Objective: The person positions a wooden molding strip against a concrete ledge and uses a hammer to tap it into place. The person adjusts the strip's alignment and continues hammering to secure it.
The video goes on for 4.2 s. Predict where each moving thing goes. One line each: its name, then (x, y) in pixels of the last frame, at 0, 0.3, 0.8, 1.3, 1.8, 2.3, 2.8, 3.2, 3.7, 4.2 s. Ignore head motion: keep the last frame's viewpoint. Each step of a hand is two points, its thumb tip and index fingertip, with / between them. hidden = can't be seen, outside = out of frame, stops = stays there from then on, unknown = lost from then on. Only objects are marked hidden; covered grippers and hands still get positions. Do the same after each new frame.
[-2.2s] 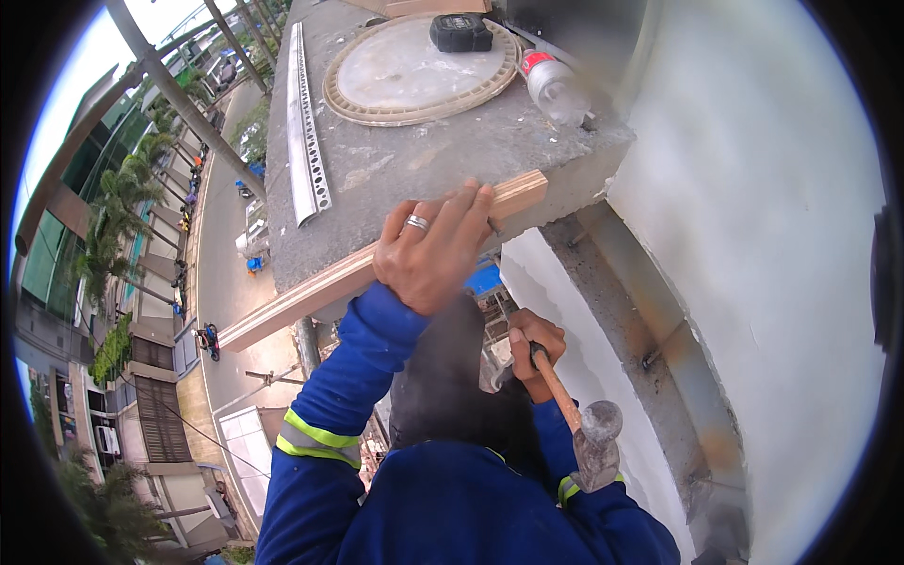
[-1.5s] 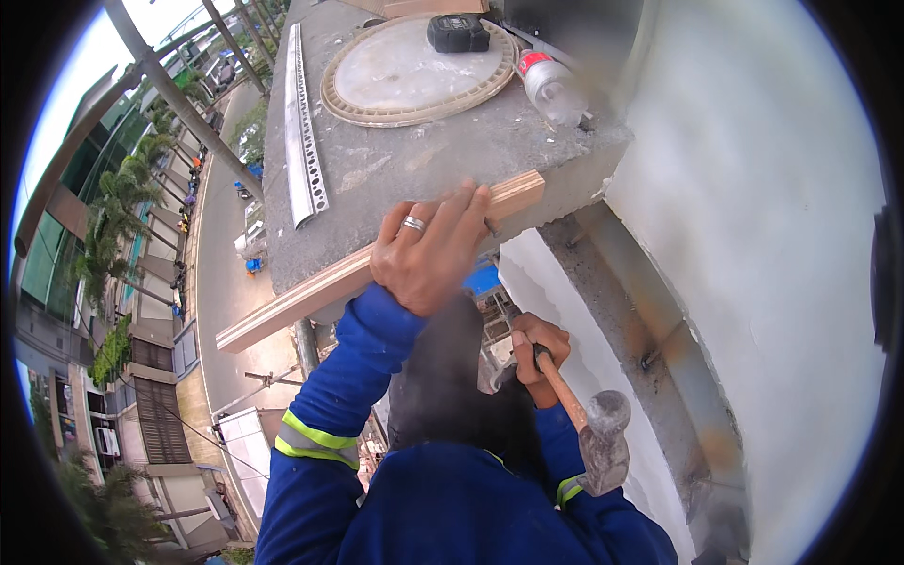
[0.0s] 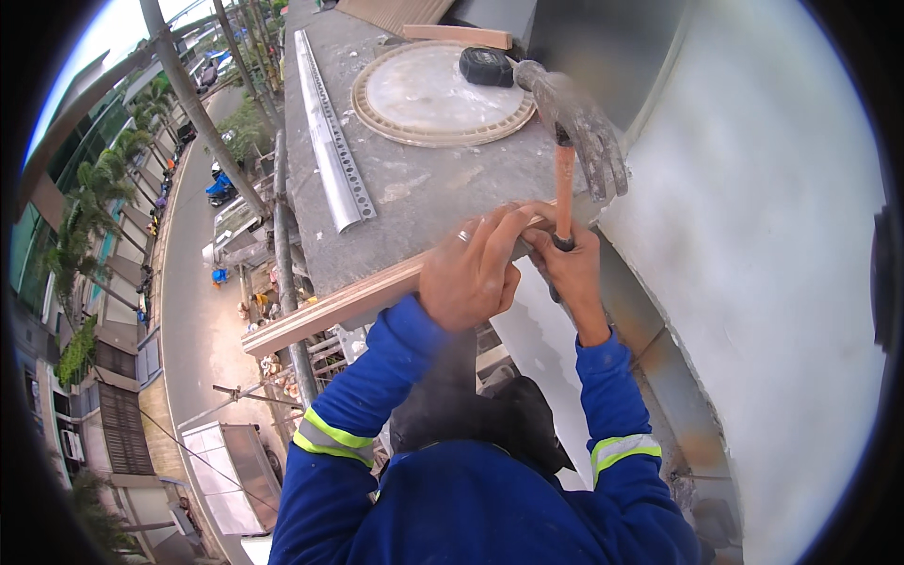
claw hammer with wooden handle: (565, 177) (583, 179) (609, 194) (633, 215) (635, 212) (604, 185) (575, 178) (573, 173) (577, 176) (583, 181)
long plywood molding strip: (407, 278) (395, 287) (415, 308) (469, 332) (471, 329) (407, 302) (397, 277) stops
left hand: (497, 256)/(522, 206) (502, 272)/(528, 225) (326, 57)/(333, 45) (372, 77)/(386, 67) (359, 66)/(362, 63) (327, 19)/(337, 10) (419, 303)/(434, 286) (414, 309)/(433, 304) (413, 300)/(430, 301) (416, 291)/(428, 295)
right hand: (522, 231)/(526, 205) (527, 230)/(534, 204) (541, 237)/(548, 217) (559, 252)/(570, 232) (560, 250)/(571, 231) (539, 233)/(545, 213) (523, 227)/(528, 203) (521, 229)/(525, 203) (524, 229)/(528, 203) (527, 229)/(533, 203)

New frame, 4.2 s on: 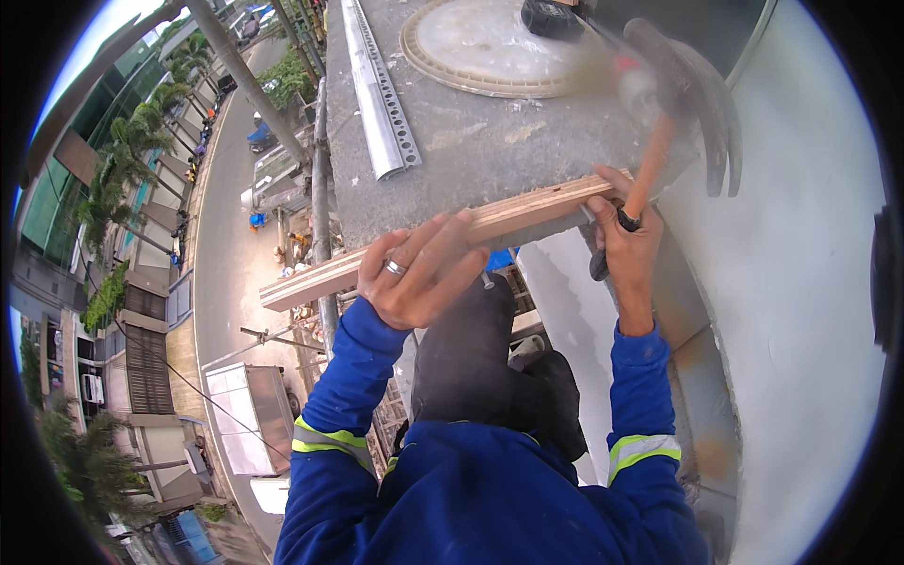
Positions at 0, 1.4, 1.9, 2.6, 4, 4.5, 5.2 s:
claw hammer with wooden handle: (654, 155) (525, 373) (533, 392) (545, 361) (562, 419) (523, 341) (553, 405)
right hand: (588, 199)/(597, 170) (514, 373)/(520, 368) (516, 374)/(520, 370) (524, 377)/(522, 374) (523, 372)/(526, 370) (515, 357)/(524, 359) (516, 367)/(518, 361)

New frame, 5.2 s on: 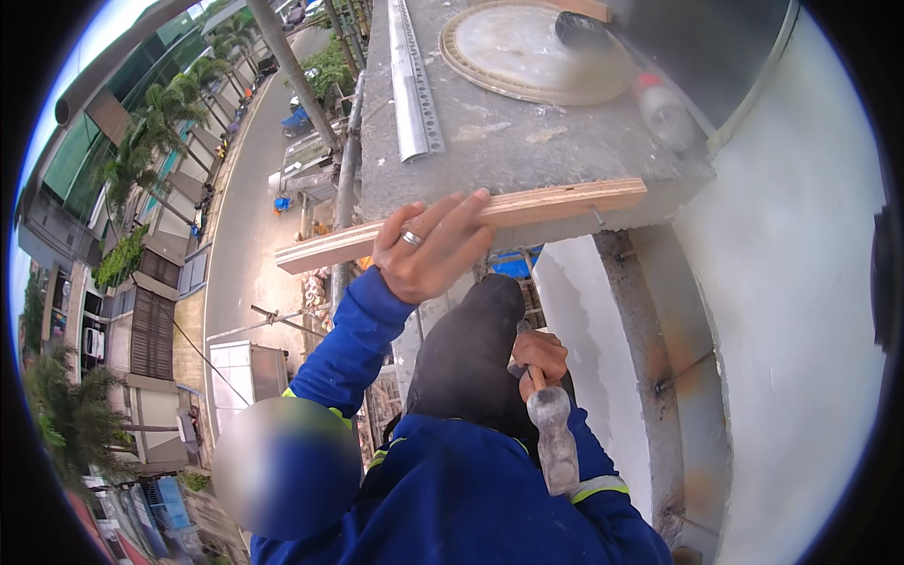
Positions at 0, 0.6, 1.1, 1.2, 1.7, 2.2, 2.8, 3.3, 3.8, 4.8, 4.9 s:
claw hammer with wooden handle: (545, 407) (539, 369) (539, 412) (522, 334) (524, 354) (547, 408) (544, 315) (544, 288) (539, 284) (535, 321) (562, 386)
left hand: (469, 231)/(477, 234) (467, 231)/(475, 236) (468, 231)/(477, 233) (468, 231)/(478, 234) (470, 232)/(476, 233) (469, 233)/(476, 233) (466, 233)/(478, 232) (464, 227)/(474, 189) (442, 225)/(461, 191) (441, 224)/(454, 193) (442, 226)/(453, 194)
right hand: (514, 364)/(517, 359) (515, 362)/(520, 359) (514, 371)/(518, 360) (513, 348)/(518, 350) (509, 353)/(518, 353) (516, 372)/(522, 360) (524, 340)/(522, 341) (527, 322)/(523, 320) (520, 321)/(517, 313) (512, 324)/(520, 331) (519, 342)/(524, 349)

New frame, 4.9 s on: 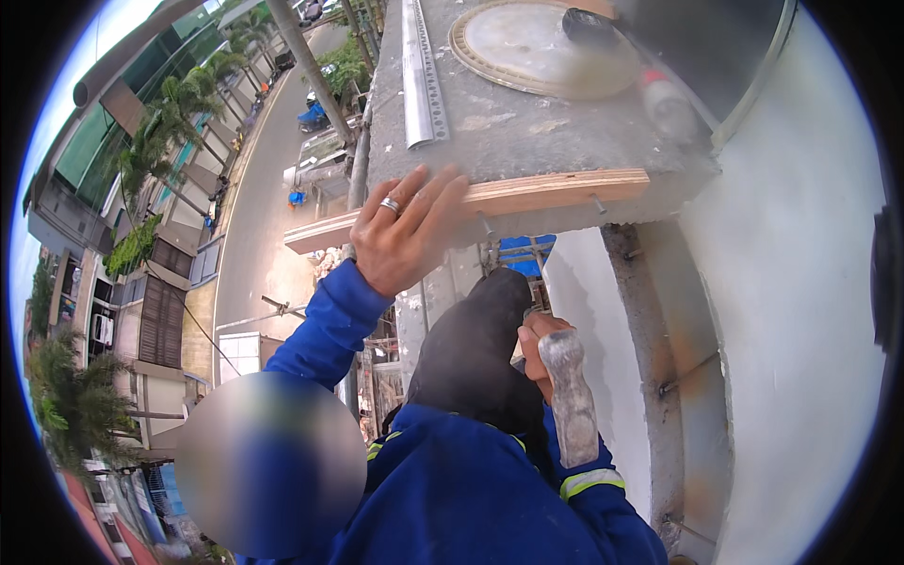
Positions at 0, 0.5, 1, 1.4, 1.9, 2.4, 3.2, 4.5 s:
claw hammer with wooden handle: (562, 379) (568, 413) (580, 435) (565, 383) (576, 410) (576, 437) (559, 360) (542, 331)

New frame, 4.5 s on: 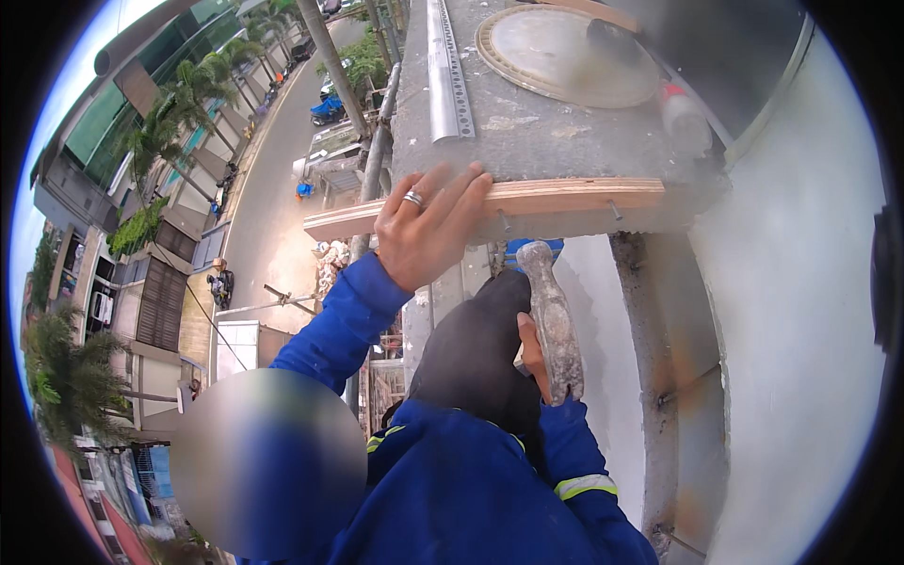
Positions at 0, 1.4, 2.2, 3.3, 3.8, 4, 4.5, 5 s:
claw hammer with wooden handle: (549, 328) (553, 339) (538, 322) (565, 284) (566, 283) (566, 286) (568, 286) (600, 318)
left hand: (463, 207)/(481, 177) (462, 207)/(483, 175) (462, 204)/(484, 172) (454, 207)/(506, 178) (492, 220)/(549, 175) (485, 226)/(555, 179) (496, 207)/(558, 193) (484, 199)/(567, 166)
right hand: (520, 316)/(529, 332) (514, 319)/(530, 331) (510, 315)/(525, 327) (536, 314)/(532, 294) (544, 312)/(533, 327) (540, 310)/(532, 321) (539, 310)/(536, 315) (572, 321)/(553, 329)

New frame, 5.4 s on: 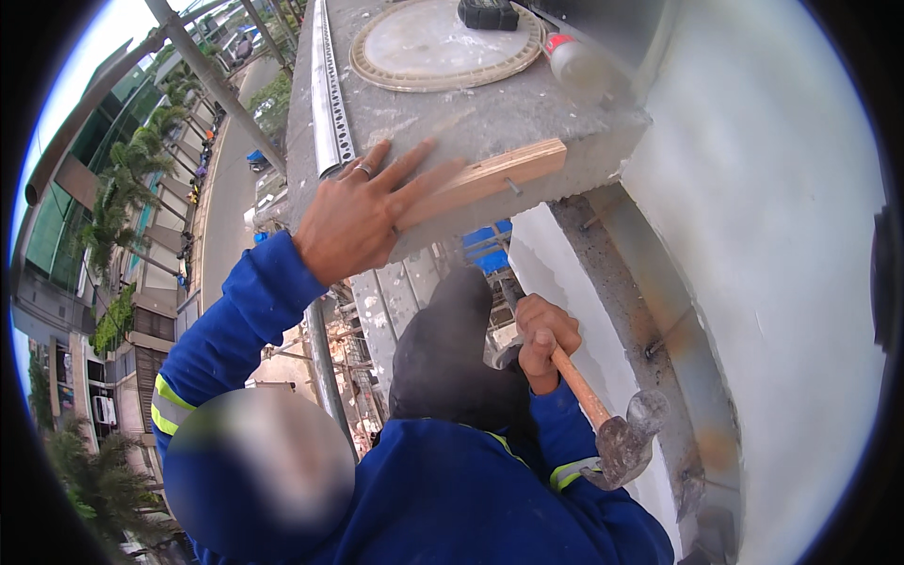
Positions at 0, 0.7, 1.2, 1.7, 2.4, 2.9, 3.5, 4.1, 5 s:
claw hammer with wooden handle: (590, 401) (545, 286) (542, 288) (498, 313) (496, 270) (494, 271) (487, 314) (542, 383) (522, 333)
left hand: (389, 217)/(456, 161) (385, 219)/(455, 164) (387, 217)/(459, 162) (401, 221)/(459, 158) (396, 227)/(440, 168) (378, 238)/(386, 182) (369, 233)/(377, 179) (373, 234)/(377, 181) (377, 230)/(375, 177)
right hand: (530, 320)/(524, 327) (503, 278)/(505, 301) (498, 283)/(499, 303) (480, 304)/(494, 318) (474, 288)/(485, 306) (473, 293)/(478, 297) (457, 317)/(473, 324) (471, 327)/(483, 332) (470, 319)/(479, 314)

